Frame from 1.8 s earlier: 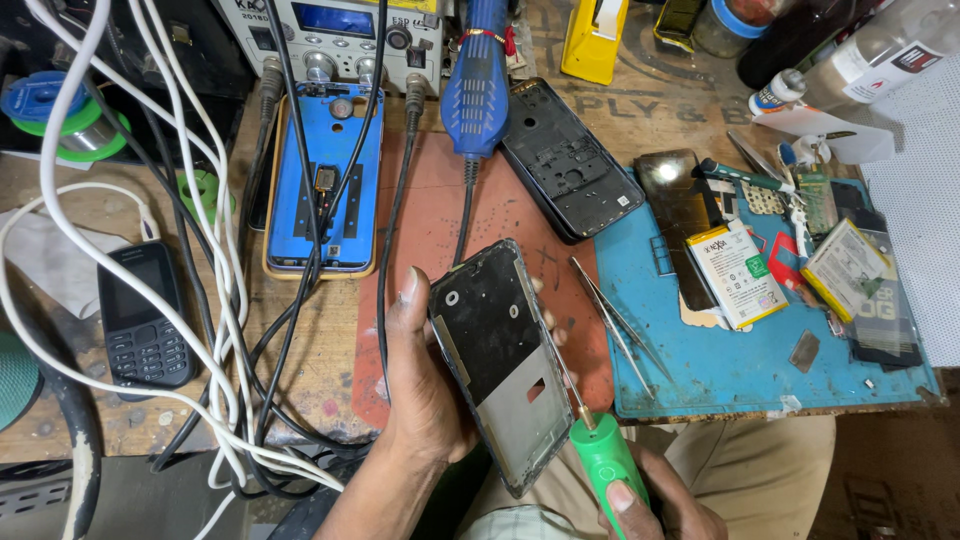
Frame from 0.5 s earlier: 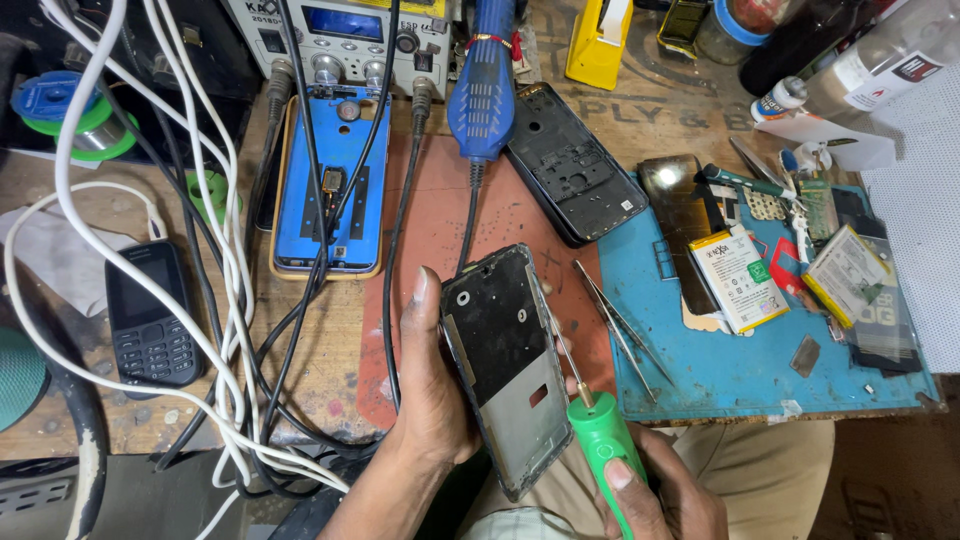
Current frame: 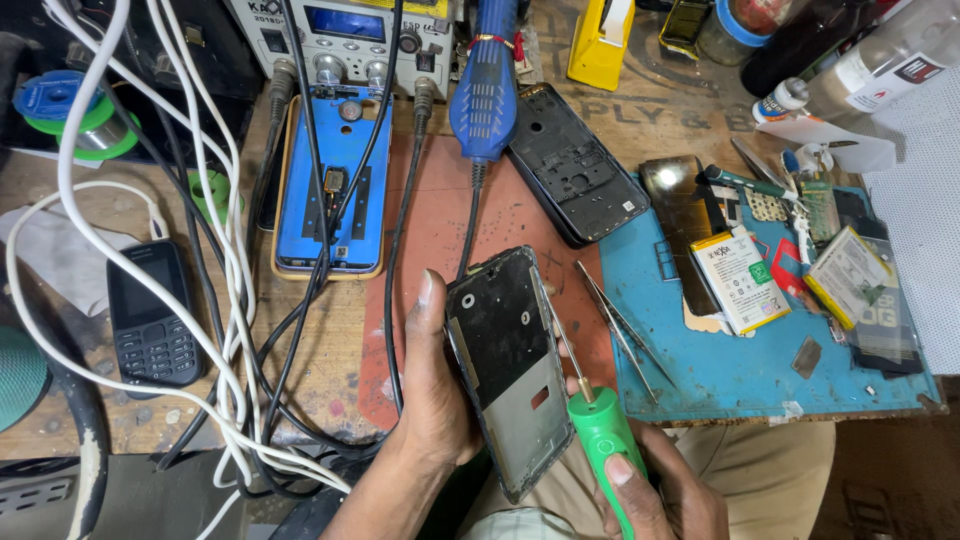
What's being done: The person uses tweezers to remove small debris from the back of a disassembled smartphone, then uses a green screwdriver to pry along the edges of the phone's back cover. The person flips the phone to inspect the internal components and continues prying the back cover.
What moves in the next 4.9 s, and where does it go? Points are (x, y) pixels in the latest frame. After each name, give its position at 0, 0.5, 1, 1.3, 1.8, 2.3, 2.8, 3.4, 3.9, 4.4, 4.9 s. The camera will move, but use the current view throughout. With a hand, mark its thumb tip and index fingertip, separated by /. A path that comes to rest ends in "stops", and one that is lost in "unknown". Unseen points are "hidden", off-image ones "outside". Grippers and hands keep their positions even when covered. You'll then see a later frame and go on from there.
black and silver smartphone frame: (507, 370) (505, 379) (506, 380) (507, 379) (508, 382) (517, 402) (522, 426) (526, 438) (526, 434) stops
green-handled screwdriver tool: (603, 428) (633, 421) (647, 414) (648, 413) (652, 406) (717, 389) (790, 358) (822, 314) (817, 302) (809, 300) (818, 304)
left hand: (416, 276)/(544, 295) (412, 280)/(547, 300) (414, 277)/(554, 299) (412, 278)/(552, 301) (416, 278)/(553, 302) (438, 279)/(575, 326) (459, 285)/(594, 357) (475, 289)/(602, 384) (475, 286)/(603, 387) (479, 284)/(604, 387) (464, 282)/(595, 365)
right hand: (618, 451)/(610, 416) (651, 451)/(650, 404) (663, 453)/(674, 400) (663, 450)/(673, 397) (670, 443)/(676, 390) (724, 432)/(751, 367) (807, 403)/(816, 314) (858, 345)/(851, 261) (864, 318)/(854, 237) (858, 326)/(842, 242) (838, 329)/(840, 238)

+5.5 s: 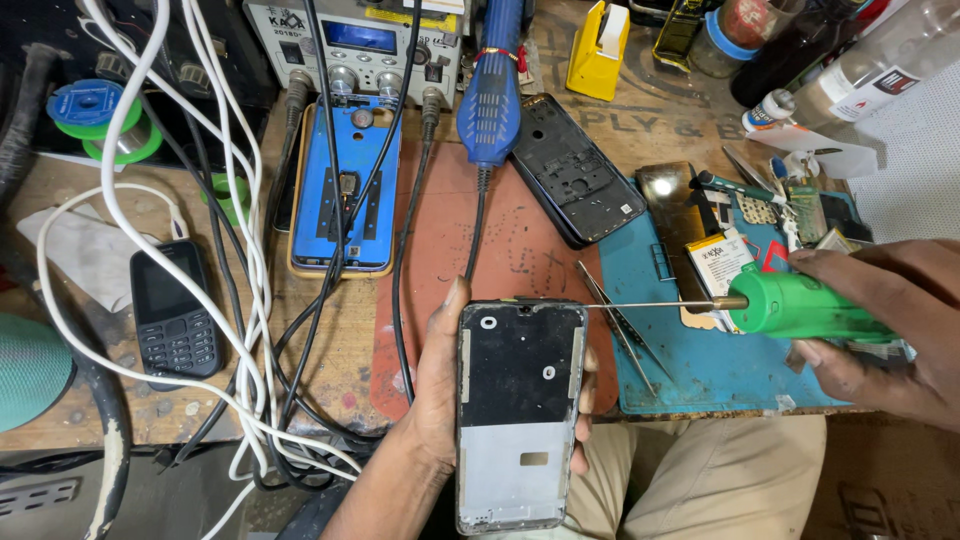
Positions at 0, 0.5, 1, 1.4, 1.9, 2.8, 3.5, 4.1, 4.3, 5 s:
black and silver smartphone frame: (519, 415) (509, 401) (525, 419) (537, 423) (536, 426) (540, 428) (540, 434) stops
green-handled screwdriver tool: (777, 305) (751, 352) (746, 352) (763, 328) (769, 320) (766, 311) (747, 262) (742, 257) (740, 259) (736, 266)
left hand: (443, 280)/(587, 349) (415, 278)/(568, 327) (458, 280)/(590, 344) (491, 284)/(604, 367) (497, 290)/(607, 383) (503, 290)/(612, 383) (513, 297)/(614, 388) (515, 296)/(615, 401) stops
right hand: (803, 354)/(805, 255) (768, 394)/(782, 311) (767, 388)/(776, 302) (791, 369)/(794, 278) (794, 368)/(801, 267) (800, 358)/(802, 258) (794, 297)/(770, 210) (793, 291)/(760, 201) (789, 294)/(758, 208) (786, 307)/(755, 213)

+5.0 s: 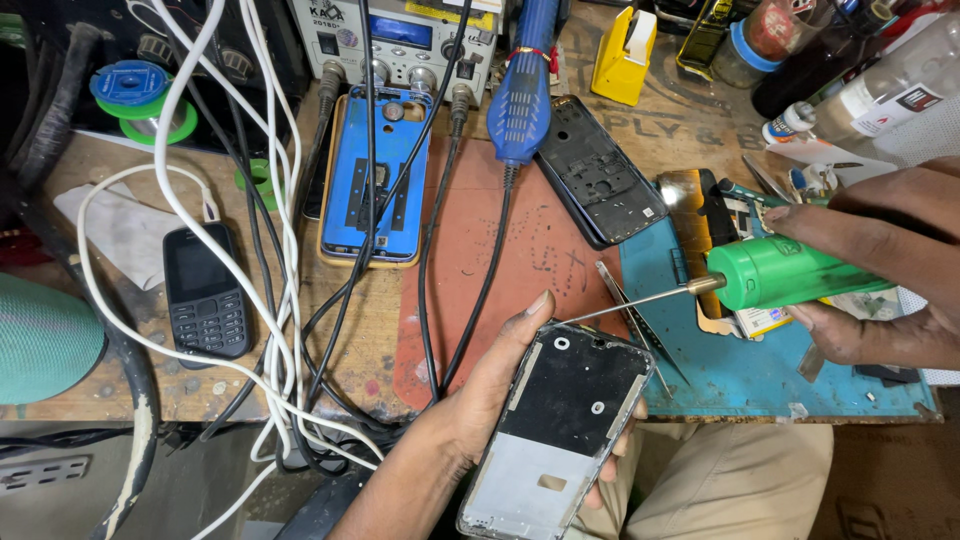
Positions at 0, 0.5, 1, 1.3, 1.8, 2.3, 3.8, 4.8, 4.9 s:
green-handled screwdriver tool: (754, 274) (747, 285) (733, 298) (738, 291) (745, 288) (745, 284) (760, 302) (753, 291) (749, 296)
left hand: (535, 295)/(630, 402) (535, 294)/(632, 398) (534, 297)/(633, 399) (536, 297)/(633, 398) (538, 298)/(632, 400) (537, 295)/(628, 406) (518, 279)/(621, 384) (525, 287)/(629, 381) (521, 290)/(622, 371)
right hand: (802, 317)/(778, 223) (795, 326)/(764, 229) (779, 336)/(743, 247) (786, 339)/(747, 242) (797, 331)/(765, 232) (789, 327)/(767, 229) (794, 349)/(789, 258) (792, 333)/(775, 241) (791, 340)/(776, 243)

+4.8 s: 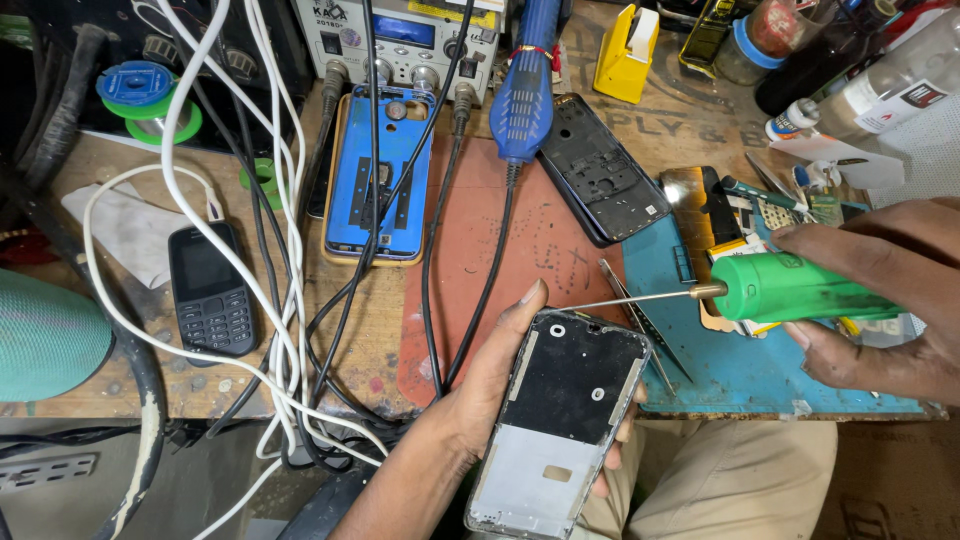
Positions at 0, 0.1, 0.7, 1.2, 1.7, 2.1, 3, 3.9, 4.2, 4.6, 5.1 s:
black and silver smartphone frame: (557, 428) (558, 427) (513, 335) (485, 338) stops
green-handled screwdriver tool: (758, 288) (753, 293) (694, 442) outside (629, 537) (622, 538) (618, 529) (612, 520) (610, 519) (607, 517) (602, 513)
left hand: (529, 284)/(633, 379) (525, 288)/(626, 368) (379, 276)/(525, 253) (342, 310)/(484, 266) stops
right hand: (796, 330)/(779, 237) (795, 337)/(780, 240) (711, 478)/(730, 404) outside/(653, 508) outside/(617, 510) outside/(629, 502) outside/(620, 498) outside/(625, 488) stops

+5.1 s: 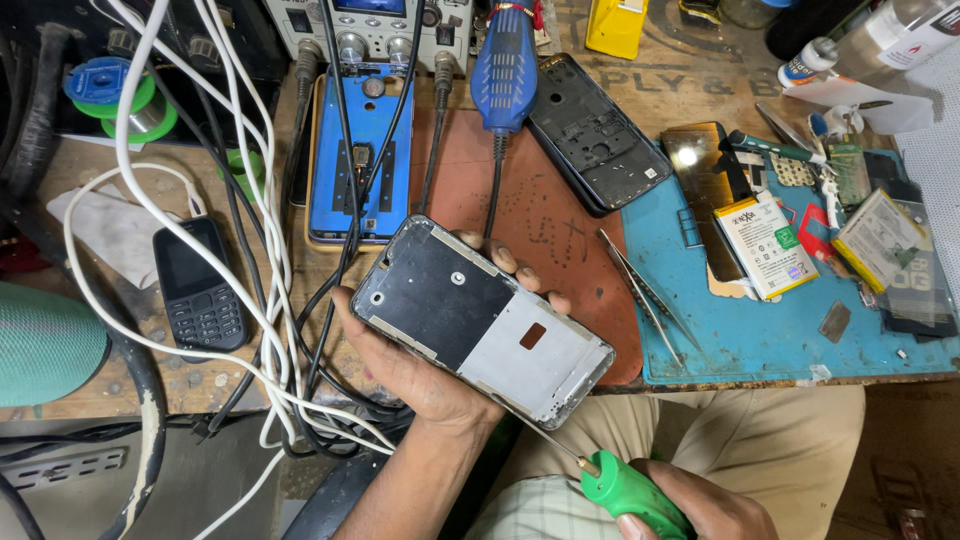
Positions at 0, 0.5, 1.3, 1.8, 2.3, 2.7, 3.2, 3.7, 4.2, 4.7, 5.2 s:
black and silver smartphone frame: (482, 321) (481, 322) (478, 320) (481, 327) (481, 324) (480, 323) (483, 323) (497, 324) (498, 322) (513, 318) (568, 327)
green-handled screwdriver tool: (617, 484) (613, 484) (649, 495) (616, 490) (603, 485) (597, 483) (594, 481) (597, 473) (591, 471) (590, 467) (600, 482)
left hand: (331, 297)/(468, 243) (329, 300)/(469, 243) (323, 315)/(468, 248) (322, 330)/(474, 259) (322, 329)/(476, 257) (322, 329)/(476, 256) (327, 327)/(482, 253) (353, 300)/(507, 248) (357, 297)/(510, 246) (387, 274)/(540, 239) (456, 261)/(597, 246)
right hand: (624, 516)/(636, 458) (620, 511)/(632, 455) (660, 526)/(656, 476) (631, 523)/(642, 467) (612, 517)/(617, 466) (609, 513)/(613, 464) (606, 512)/(609, 461) (609, 503)/(616, 448) (602, 500)/(607, 454) (601, 496)/(600, 454) (610, 509)/(607, 480)

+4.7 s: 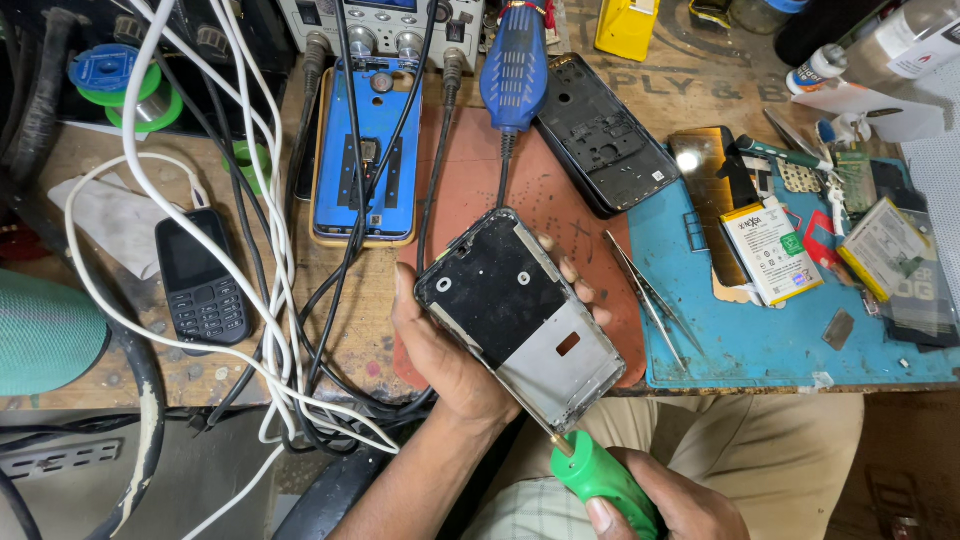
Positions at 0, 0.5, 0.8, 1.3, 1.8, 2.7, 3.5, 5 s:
black and silver smartphone frame: (518, 320) (573, 329) (587, 328) (643, 268) (626, 254) (619, 241) (617, 239) (618, 247)
green-handled screwdriver tool: (588, 469) (598, 484) (594, 472) (611, 424) (596, 421) (597, 414) (594, 406) (591, 394)
left hand: (392, 272)/(546, 241) (461, 260)/(603, 249) (471, 248)/(616, 248) (545, 161)/(698, 187) (528, 146)/(678, 189) (506, 147)/(665, 172) (502, 144)/(664, 167) (503, 162)/(664, 173)
right hand: (598, 498)/(598, 456) (608, 511)/(605, 482) (608, 495)/(604, 466) (622, 447)/(624, 422) (613, 448)/(601, 428) (610, 442)/(609, 413) (607, 432)/(604, 393) (606, 417)/(601, 384)

